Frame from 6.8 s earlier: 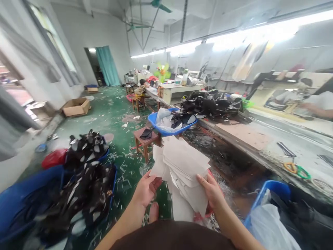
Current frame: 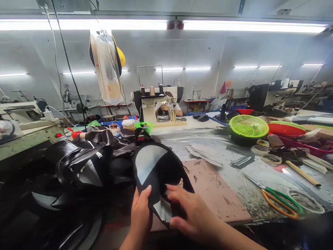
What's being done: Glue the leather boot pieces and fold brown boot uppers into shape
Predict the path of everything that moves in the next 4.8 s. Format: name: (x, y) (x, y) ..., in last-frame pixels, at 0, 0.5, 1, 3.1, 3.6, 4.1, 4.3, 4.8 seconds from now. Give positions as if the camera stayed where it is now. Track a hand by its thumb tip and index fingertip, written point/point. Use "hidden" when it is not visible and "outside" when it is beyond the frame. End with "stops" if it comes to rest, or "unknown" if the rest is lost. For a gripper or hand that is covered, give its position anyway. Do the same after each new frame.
dark brown leather boot upper: (160, 181) (207, 184) (228, 204) (211, 186) (199, 183) (211, 198) (210, 199) (216, 196)
left hand: (150, 185)/(149, 178) (199, 226)/(184, 177) (194, 227)/(191, 209) unknown
right hand: (168, 226)/(166, 200) (211, 175)/(210, 180) (236, 171)/(241, 174) (228, 180)/(225, 182) (215, 175)/(210, 171) (216, 164)/(214, 172) (238, 162)/(232, 160) (239, 165)/(238, 166)

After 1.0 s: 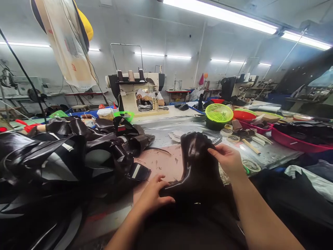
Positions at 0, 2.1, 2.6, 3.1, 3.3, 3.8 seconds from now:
dark brown leather boot upper: (200, 177) (188, 166) (178, 165) (188, 176) (187, 177) (192, 173)
right hand: (207, 149)/(210, 151) (201, 158)/(199, 161) (191, 156)/(188, 153) (192, 148)/(191, 154) (209, 144)/(205, 143) (210, 147)/(209, 147)

